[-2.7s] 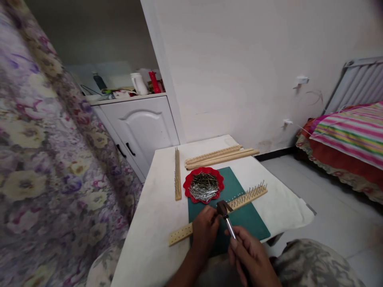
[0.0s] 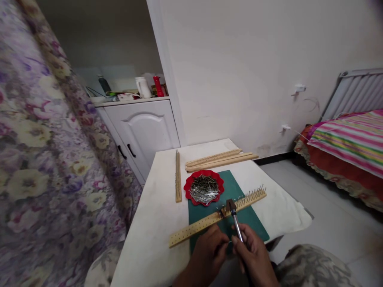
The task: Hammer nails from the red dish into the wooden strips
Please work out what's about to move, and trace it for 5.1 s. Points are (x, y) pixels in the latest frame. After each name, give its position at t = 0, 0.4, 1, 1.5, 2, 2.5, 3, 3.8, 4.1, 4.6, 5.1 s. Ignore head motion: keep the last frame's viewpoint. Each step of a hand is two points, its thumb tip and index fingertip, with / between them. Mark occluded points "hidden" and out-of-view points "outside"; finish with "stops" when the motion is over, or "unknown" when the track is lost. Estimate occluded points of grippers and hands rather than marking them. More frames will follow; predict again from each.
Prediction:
claw hammer with black grip: (239, 234) (242, 234) (249, 234) (246, 234) (235, 234) (225, 232) (234, 230) (241, 229) (241, 229) (241, 229) (244, 231)
steel nail: (229, 242) (229, 238) (214, 213) (215, 212) (215, 211) (214, 213) (215, 213) hidden hidden hidden hidden
left hand: (225, 245)/(229, 251) (231, 242)/(231, 245) (212, 211)/(214, 215) (213, 211)/(215, 214) (214, 213)/(216, 215) (212, 214)/(215, 217) (213, 214)/(216, 215) (209, 194)/(211, 195) (209, 194)/(210, 196) (208, 194)/(209, 196) (226, 241)/(229, 246)
right hand: (232, 234)/(232, 231) (235, 232)/(234, 228) (242, 233)/(240, 227) (239, 235)/(238, 229) (231, 234)/(228, 233) (222, 232)/(219, 233) (231, 231)/(227, 230) (239, 233)/(234, 231) (239, 233)/(234, 232) (239, 232)/(235, 230) (236, 232)/(236, 225)

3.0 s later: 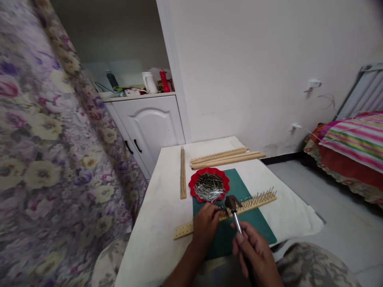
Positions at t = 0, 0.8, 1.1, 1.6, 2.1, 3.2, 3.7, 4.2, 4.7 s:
claw hammer with black grip: (240, 230) (247, 230) (248, 230) (247, 230) (251, 232) (252, 235) (250, 235) (238, 238) (234, 238)
steel nail: hidden hidden hidden hidden (237, 238) (219, 213) stops
left hand: (218, 212)/(221, 213) (214, 192)/(216, 193) (214, 192)/(215, 194) (213, 191)/(214, 194) (231, 241)/(234, 246) (217, 217)/(219, 221) (218, 217)/(221, 219) (219, 218)/(222, 221) (217, 218)/(220, 223)
right hand: (238, 231)/(233, 230) (247, 234)/(240, 231) (247, 234)/(240, 232) (246, 233)/(241, 230) (242, 232)/(242, 226) (245, 234)/(244, 229) (244, 236)/(243, 232) (237, 242)/(232, 241) (232, 240)/(228, 240)

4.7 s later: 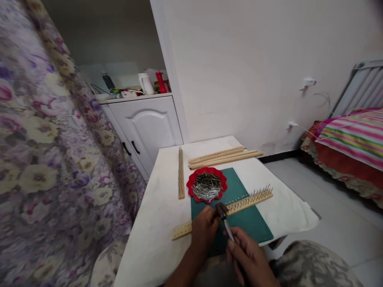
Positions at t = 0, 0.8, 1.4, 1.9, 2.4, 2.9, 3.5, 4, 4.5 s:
claw hammer with black grip: (231, 236) (242, 232) (240, 229) (239, 228) (237, 232) (234, 233) (237, 230) (234, 231) (223, 232)
steel nail: hidden hidden hidden hidden (223, 240) (209, 223) (211, 212) stops
left hand: (215, 218)/(218, 222) (208, 196)/(211, 197) (212, 191)/(212, 194) (212, 202)/(216, 205) (225, 242)/(224, 246) (210, 223)/(210, 225) (209, 214)/(211, 217) stops
right hand: (229, 238)/(225, 238) (237, 235)/(235, 233) (236, 233)/(233, 231) (231, 229)/(233, 226) (229, 231)/(230, 226) (228, 230)/(227, 225) (231, 228)/(230, 225) (230, 229)/(228, 228) (220, 232)/(217, 231)

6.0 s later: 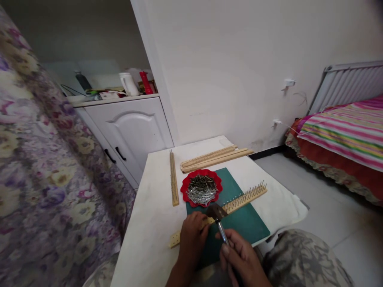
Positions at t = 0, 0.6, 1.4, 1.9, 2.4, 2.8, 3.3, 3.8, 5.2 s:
claw hammer with black grip: (226, 238) (244, 210) (241, 213) (244, 218) (244, 224) (246, 225) (246, 226) (244, 227) (239, 236)
steel nail: hidden hidden hidden hidden (229, 224) (229, 223) (213, 216) stops
left hand: (206, 225)/(208, 220) (200, 218)/(201, 214) (203, 195)/(206, 198) (202, 196)/(205, 199) (226, 227)/(226, 231) (230, 226)/(229, 224) (210, 218)/(213, 221) (213, 218)/(216, 221) (214, 219)/(217, 223)
right hand: (223, 243)/(218, 240) (239, 195)/(232, 195) (237, 203)/(233, 205) (236, 207)/(233, 208) (233, 214)/(233, 211) (237, 214)/(235, 212) (236, 216)/(236, 214) (234, 219)/(234, 217) (233, 234)/(229, 234)

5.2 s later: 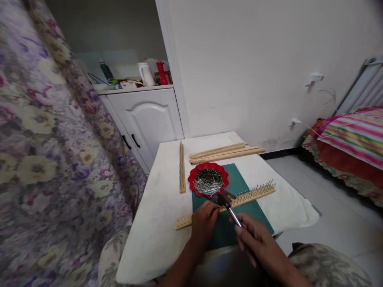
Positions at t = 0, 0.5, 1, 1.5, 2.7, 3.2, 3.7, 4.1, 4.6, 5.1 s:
claw hammer with black grip: (241, 228) (236, 229) (237, 227) (246, 219) (244, 212) (238, 212) (232, 217) (234, 215) (241, 215) (243, 216)
steel nail: hidden hidden hidden hidden hidden (217, 213) (219, 226) (220, 215) (211, 202) (214, 203)
left hand: (217, 210)/(220, 213) (215, 211)/(217, 215) (215, 211)/(218, 213) (205, 217)/(208, 210) (207, 184)/(207, 186) (212, 214)/(213, 220) (213, 232)/(213, 235) (216, 217)/(216, 216) (210, 203)/(212, 206) (212, 202)/(215, 206)
right hand: (234, 225)/(231, 224) (230, 227)/(228, 230) (231, 225)/(229, 227) (239, 213)/(236, 214) (238, 208)/(235, 209) (228, 204)/(229, 205) (223, 212)/(224, 210) (225, 210)/(225, 207) (232, 208)/(231, 206) (233, 209)/(232, 206)

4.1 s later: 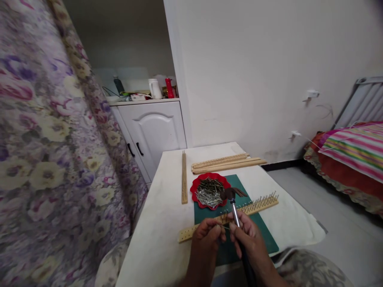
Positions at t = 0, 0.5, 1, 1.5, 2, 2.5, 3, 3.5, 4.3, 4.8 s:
claw hammer with black grip: (239, 227) (246, 228) (248, 229) (237, 234) (233, 235) (241, 231) (250, 226) (251, 223) (252, 222) (246, 223)
steel nail: (225, 227) (215, 214) (218, 214) (218, 214) (217, 216) (218, 215) hidden hidden hidden hidden
left hand: (221, 229)/(220, 227) (214, 215)/(215, 218) (216, 214)/(219, 217) (217, 216)/(220, 219) (215, 218)/(217, 222) (217, 217)/(219, 216) (207, 229)/(211, 221) (208, 218)/(210, 214) (215, 198)/(216, 201) (218, 199)/(219, 202)
right hand: (230, 221)/(229, 219) (237, 219)/(236, 218) (238, 220)/(237, 218) (234, 228)/(229, 231) (228, 231)/(226, 236) (237, 226)/(232, 226) (246, 218)/(240, 218) (247, 217)/(241, 217) (248, 217)/(243, 217) (235, 216)/(236, 214)

